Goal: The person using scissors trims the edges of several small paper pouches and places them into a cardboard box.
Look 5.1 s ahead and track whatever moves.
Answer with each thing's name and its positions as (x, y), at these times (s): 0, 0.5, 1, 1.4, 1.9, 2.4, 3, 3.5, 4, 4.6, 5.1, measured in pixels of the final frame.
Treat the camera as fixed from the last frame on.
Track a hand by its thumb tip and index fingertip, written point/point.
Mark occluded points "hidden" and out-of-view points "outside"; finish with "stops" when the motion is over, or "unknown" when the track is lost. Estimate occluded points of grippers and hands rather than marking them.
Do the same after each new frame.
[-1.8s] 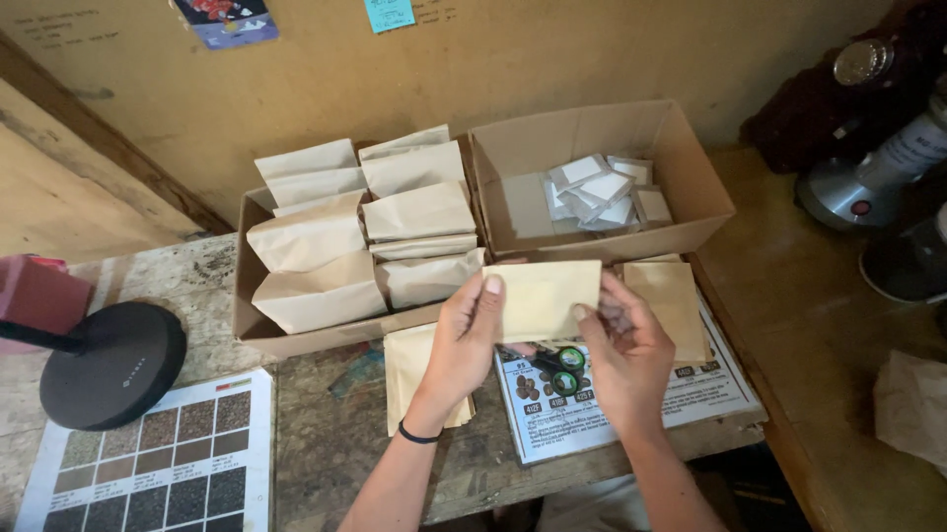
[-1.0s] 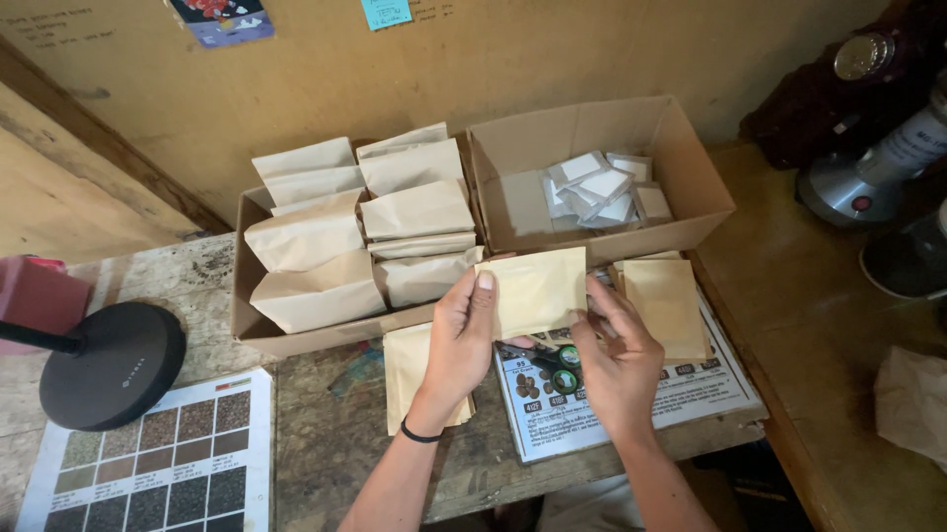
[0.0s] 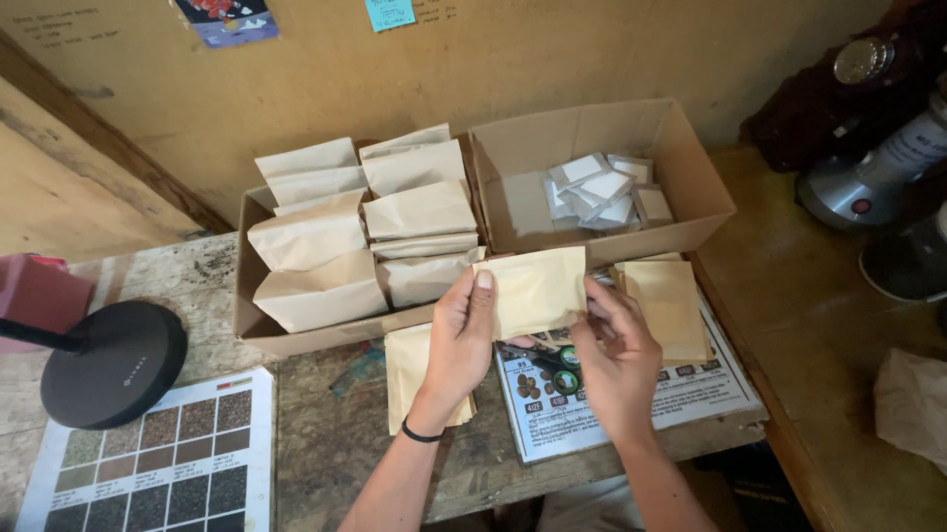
tan paper pouch: (533, 291) (541, 305) (536, 303) (535, 309) (532, 311) (533, 317) (536, 315) (535, 312) (522, 307) (507, 293) (493, 284)
small white sachet: hidden hidden hidden hidden hidden hidden hidden hidden (591, 323) (597, 321) (630, 230)
left hand: (484, 281)/(507, 264) (493, 285)/(525, 283) (517, 292)/(524, 287) (487, 280)/(507, 298) (483, 277)/(509, 298) (500, 280)/(510, 299) (489, 278)/(511, 303) (481, 274)/(514, 263) (467, 277)/(499, 292) (447, 269)/(482, 291) (430, 272)/(466, 286)
right hand: (578, 325)/(593, 282) (586, 304)/(579, 304) (589, 309)/(583, 311) (590, 329)/(571, 323) (567, 340)/(557, 313) (553, 345)/(548, 322) (549, 341)/(547, 324) (555, 343)/(556, 322) (577, 333)/(588, 290) (608, 310)/(584, 302) (646, 252)/(642, 242)

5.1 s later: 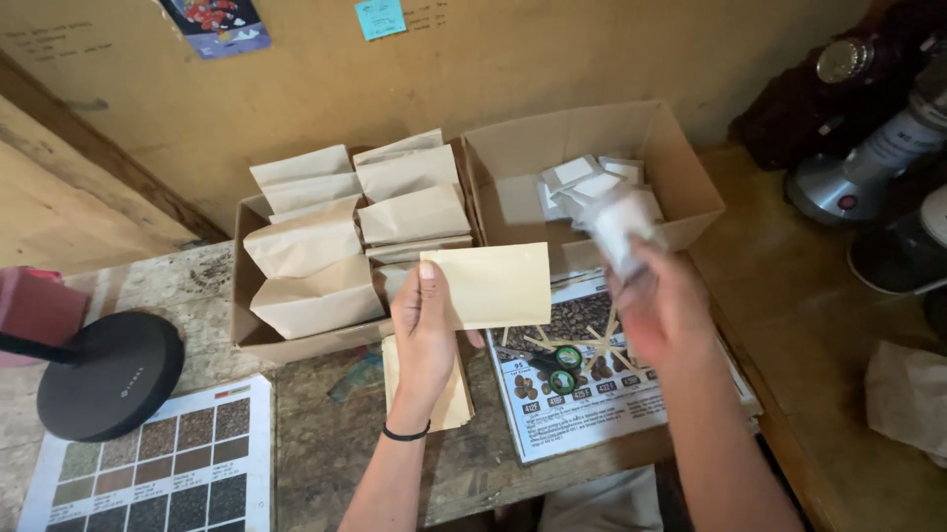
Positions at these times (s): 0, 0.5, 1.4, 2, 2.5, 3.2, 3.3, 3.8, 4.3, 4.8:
tan paper pouch: (487, 287) (520, 317) (418, 384) (421, 385) hidden hidden hidden hidden hidden hidden
small white sachet: (621, 231) (629, 202) stops
stack of tan paper pouches: (425, 383) (425, 383) (425, 383) (419, 386) (425, 388) (453, 375) (457, 382) stops
left hand: (424, 276)/(461, 290) (500, 289)/(500, 304) (383, 350)/(354, 351) (410, 368)/(385, 362) (414, 368)/(399, 367) (432, 380)/(429, 363) (441, 389)/(433, 367) (440, 384)/(447, 379) (444, 396)/(449, 382) (427, 367)/(437, 385)
right hand: (636, 252)/(633, 242) (547, 309)/(545, 310) (443, 362)/(454, 358) (429, 376)/(432, 351) (451, 379)/(451, 344) (463, 380)/(474, 327) (468, 386)/(478, 344) (481, 375)/(483, 368) (475, 383)/(483, 369) (468, 366)/(475, 356)

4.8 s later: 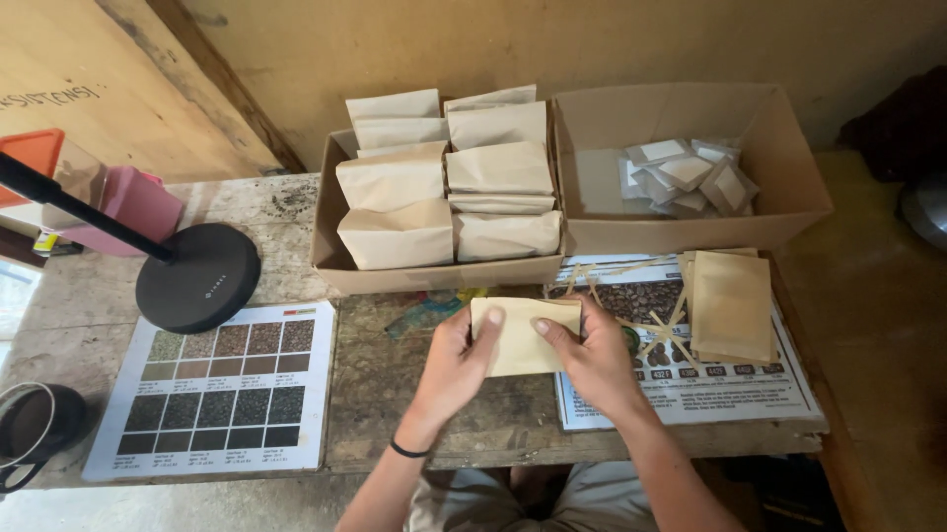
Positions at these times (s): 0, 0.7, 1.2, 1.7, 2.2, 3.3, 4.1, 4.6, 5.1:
stack of tan paper pouches: (525, 335) (525, 331) (531, 348) (530, 348) (533, 320) (488, 339) (479, 336) (487, 334) (487, 334)
left hand: (493, 314)/(499, 334) (483, 321)/(501, 314) (498, 377)/(502, 366) (538, 347)/(569, 348) (503, 326)/(513, 326) (457, 313)/(457, 296) (484, 320)/(458, 301) (564, 319)/(542, 279) (651, 313)/(652, 283)
right hand: (534, 320)/(541, 313) (549, 324)/(550, 315) (555, 338)/(549, 317) (552, 310)/(553, 296) (575, 304)/(575, 302) (510, 346)/(518, 337) (492, 349)/(503, 347) (704, 288)/(699, 281) (725, 306)/(803, 288)

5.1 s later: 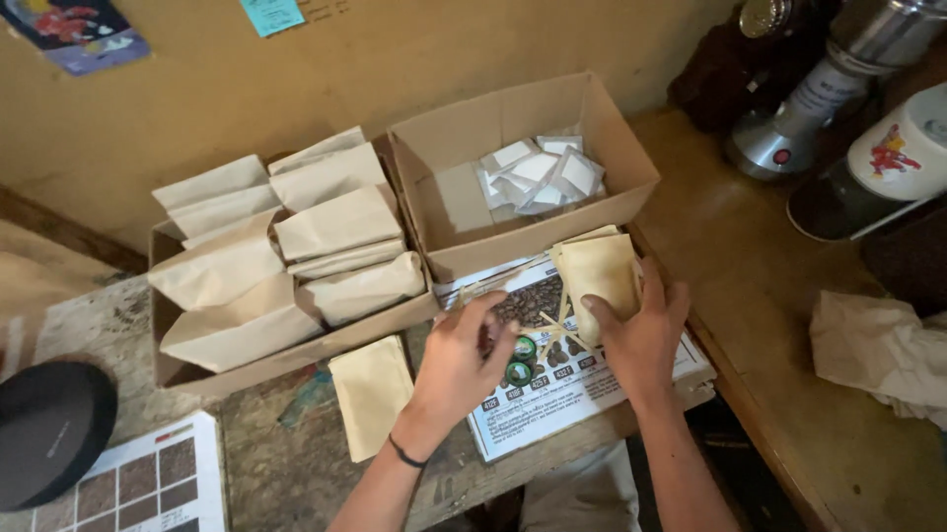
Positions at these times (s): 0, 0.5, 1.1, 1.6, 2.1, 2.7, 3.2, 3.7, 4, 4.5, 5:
tan paper pouch: (602, 285) (589, 284) (474, 339) (506, 345) (481, 337) (453, 327) (443, 331) (422, 315) (383, 298) (365, 295) (351, 254)
black and green scissors: (518, 359) (518, 359) (518, 359) (518, 359) (518, 359) (518, 359) (509, 364) (530, 323) (521, 287) (497, 341) (492, 274)
left hand: (516, 332)/(508, 302) (479, 325)/(478, 302) (449, 311)/(460, 328) (460, 314)/(485, 325) (466, 345)/(450, 333) (439, 340)/(441, 327) (430, 348)/(435, 330) (408, 332)/(404, 320) (361, 312)/(368, 310) (343, 304)/(350, 298) (329, 272)/(342, 259)
right hand: (589, 296)/(647, 261) (604, 284)/(613, 287) (490, 313)/(498, 325) (534, 303)/(525, 307) (546, 292)/(524, 316) (516, 311)/(519, 328) (506, 374)/(513, 351) (529, 340)/(531, 327) (492, 322)/(496, 308) (487, 393)/(489, 367) (483, 319)/(469, 299)

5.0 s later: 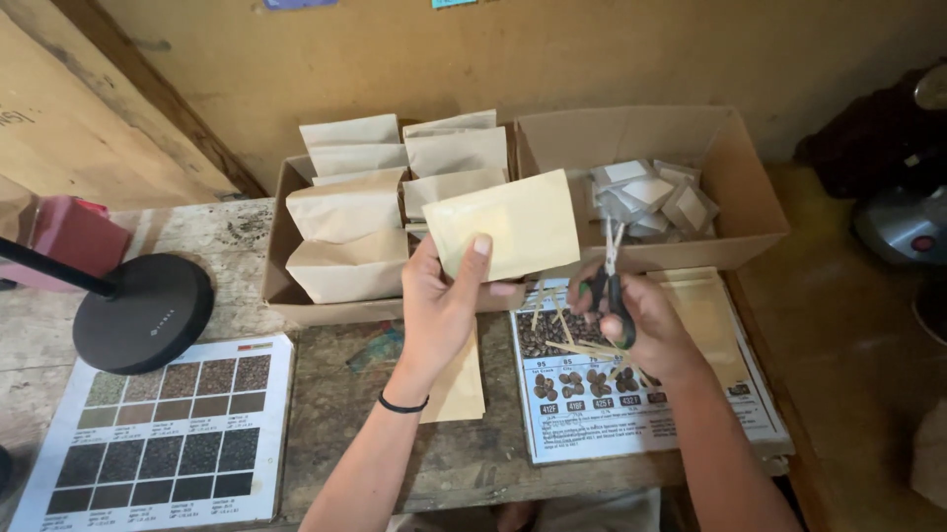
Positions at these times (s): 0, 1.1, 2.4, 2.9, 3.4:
black and green scissors: (611, 285) (586, 295) (575, 300) stops
right hand: (600, 325)/(580, 303) (581, 342)/(567, 324) (564, 338)/(557, 321) stops

